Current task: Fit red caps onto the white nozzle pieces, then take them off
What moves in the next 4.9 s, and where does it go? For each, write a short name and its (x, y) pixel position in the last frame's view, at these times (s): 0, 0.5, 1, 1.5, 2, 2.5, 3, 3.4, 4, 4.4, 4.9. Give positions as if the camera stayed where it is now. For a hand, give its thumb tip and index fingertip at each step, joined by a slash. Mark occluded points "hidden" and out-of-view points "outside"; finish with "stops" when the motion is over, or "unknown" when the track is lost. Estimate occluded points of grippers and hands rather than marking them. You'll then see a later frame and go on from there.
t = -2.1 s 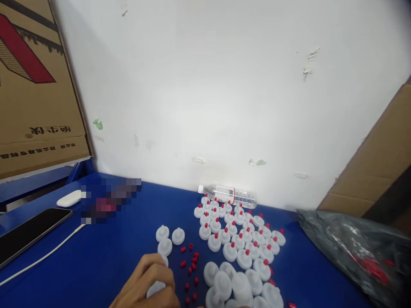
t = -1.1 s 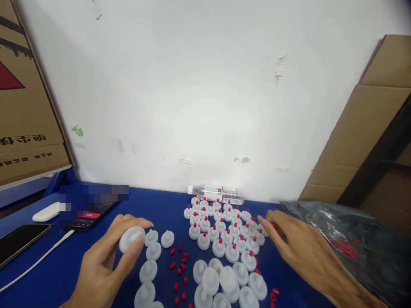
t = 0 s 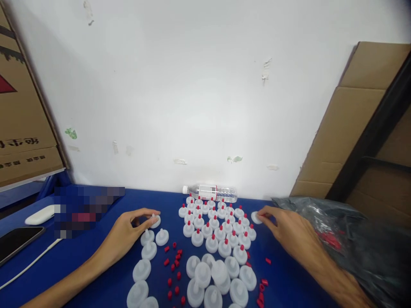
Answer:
white nozzle piece: (257, 217) (221, 231) (161, 287) (155, 296) (138, 216) (153, 217) (159, 224) (160, 225) (160, 227) (159, 226) (155, 223)
left hand: (159, 216)/(160, 215) (144, 225)/(154, 217) (169, 280)/(174, 260) (162, 282)/(167, 288) (146, 214)/(147, 211) (151, 218)/(150, 214) (155, 226)/(148, 230) (157, 229)/(152, 232) (156, 228)/(154, 229) stops
right hand: (262, 215)/(259, 217) (236, 236)/(223, 237) (160, 283)/(165, 281) (181, 267)/(176, 271) (269, 215)/(263, 215) (254, 221)/(259, 227) (248, 223)/(246, 224) (250, 227)/(249, 231) stops

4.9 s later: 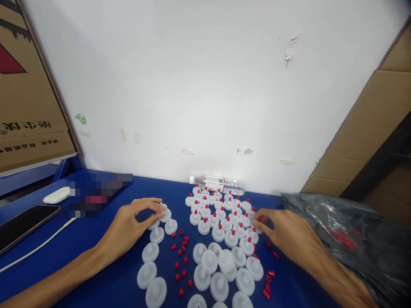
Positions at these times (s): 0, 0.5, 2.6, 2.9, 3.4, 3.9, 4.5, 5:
white nozzle piece: (256, 228) (256, 222) (146, 244) (150, 225) (170, 211) (186, 200) (179, 210) hidden
white nozzle piece: (251, 214) (251, 214) (251, 214) (251, 214) (257, 213) (258, 203) (246, 202) (209, 237)
left hand: (164, 215)/(162, 214) (159, 212)/(165, 210) (148, 246)/(158, 242) (161, 226)/(164, 223) unknown
right hand: (257, 220)/(255, 224) (257, 206)/(267, 222) (260, 209)/(279, 226) (259, 210)/(269, 229) (260, 209)/(254, 205) (262, 203)/(265, 205) (254, 207)/(253, 209) (231, 241)/(222, 240)

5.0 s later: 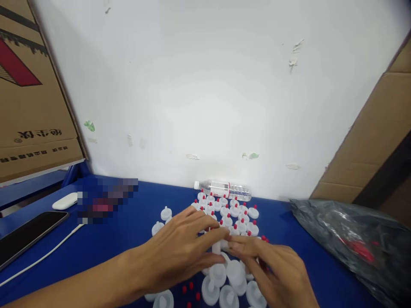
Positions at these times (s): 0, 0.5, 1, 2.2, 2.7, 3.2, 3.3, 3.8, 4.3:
white nozzle piece: (218, 246) (217, 254) (192, 233) (182, 208) stops
white nozzle piece: (252, 229) (252, 229) (252, 229) (254, 226) (220, 237) (218, 246) (217, 251) (197, 204) (171, 189)
left hand: (226, 260)/(230, 235) (217, 256)/(219, 248) (211, 218)/(187, 253) (188, 201)/(188, 201) (224, 253)/(231, 230) (224, 259)/(218, 245) (224, 260)/(227, 249) (205, 200)/(197, 205) (178, 188)/(175, 191)
right hand: (241, 251)/(232, 250) (245, 252)/(230, 245) (283, 220)/(267, 217) (259, 220)/(253, 220) (240, 255)/(227, 253) (237, 249)/(228, 251) (237, 248)/(229, 253) (291, 213)/(273, 203) (269, 225)/(259, 226)

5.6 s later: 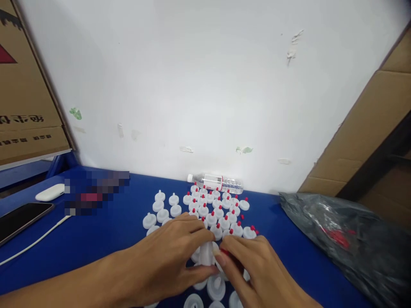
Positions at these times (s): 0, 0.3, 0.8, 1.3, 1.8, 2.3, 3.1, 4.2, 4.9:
white nozzle piece: (207, 254) (201, 262) (184, 205) (178, 209) (180, 222) stops
white nozzle piece: (228, 235) (228, 235) (228, 235) (228, 235) (229, 232) (207, 234) (191, 204) (193, 230) (191, 233)
white nozzle piece: (249, 233) (249, 233) (249, 233) (249, 233) (249, 233) (249, 233) (249, 233) (249, 236) (239, 241)
left hand: (211, 271)/(212, 259) (208, 275)/(195, 275) (196, 206)/(192, 215) (188, 213)/(188, 214) (185, 220)/(185, 219) (211, 251)/(213, 233) (205, 205)/(196, 216) (194, 231)/(196, 237) (209, 243)/(213, 219)
right hand: (218, 260)/(221, 270) (227, 253)/(233, 275) (258, 220)/(258, 224) (230, 235)/(222, 231) (235, 230)/(231, 230) (222, 245)/(214, 237) (271, 206)/(265, 203) (241, 223)/(260, 237) (245, 225)/(256, 252)

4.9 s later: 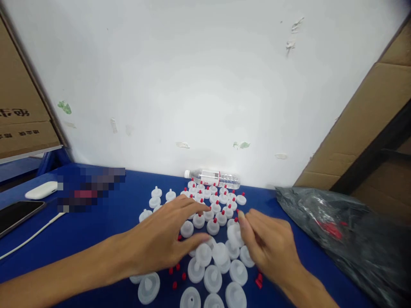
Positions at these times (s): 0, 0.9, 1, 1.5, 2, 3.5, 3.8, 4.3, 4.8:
white nozzle piece: (236, 234) (216, 271) (212, 274) (188, 279) (188, 206) (174, 184) (172, 184) (165, 186) (165, 187)
left hand: (206, 237)/(210, 214) outside/(224, 266) (221, 307)/(215, 276) (214, 256)/outside (199, 207)/(196, 222) (179, 181)/(179, 182) (180, 181)/(178, 183) (172, 181)/(172, 185) (183, 185)/(186, 185)
right hand: (241, 219)/(251, 245) (231, 253)/(232, 279) (227, 258)/(229, 280) (277, 248)/(282, 288) (244, 213)/(256, 229) (236, 220)/(226, 216) (235, 222)/(225, 214) (238, 216)/(226, 209) (239, 214)/(234, 207)

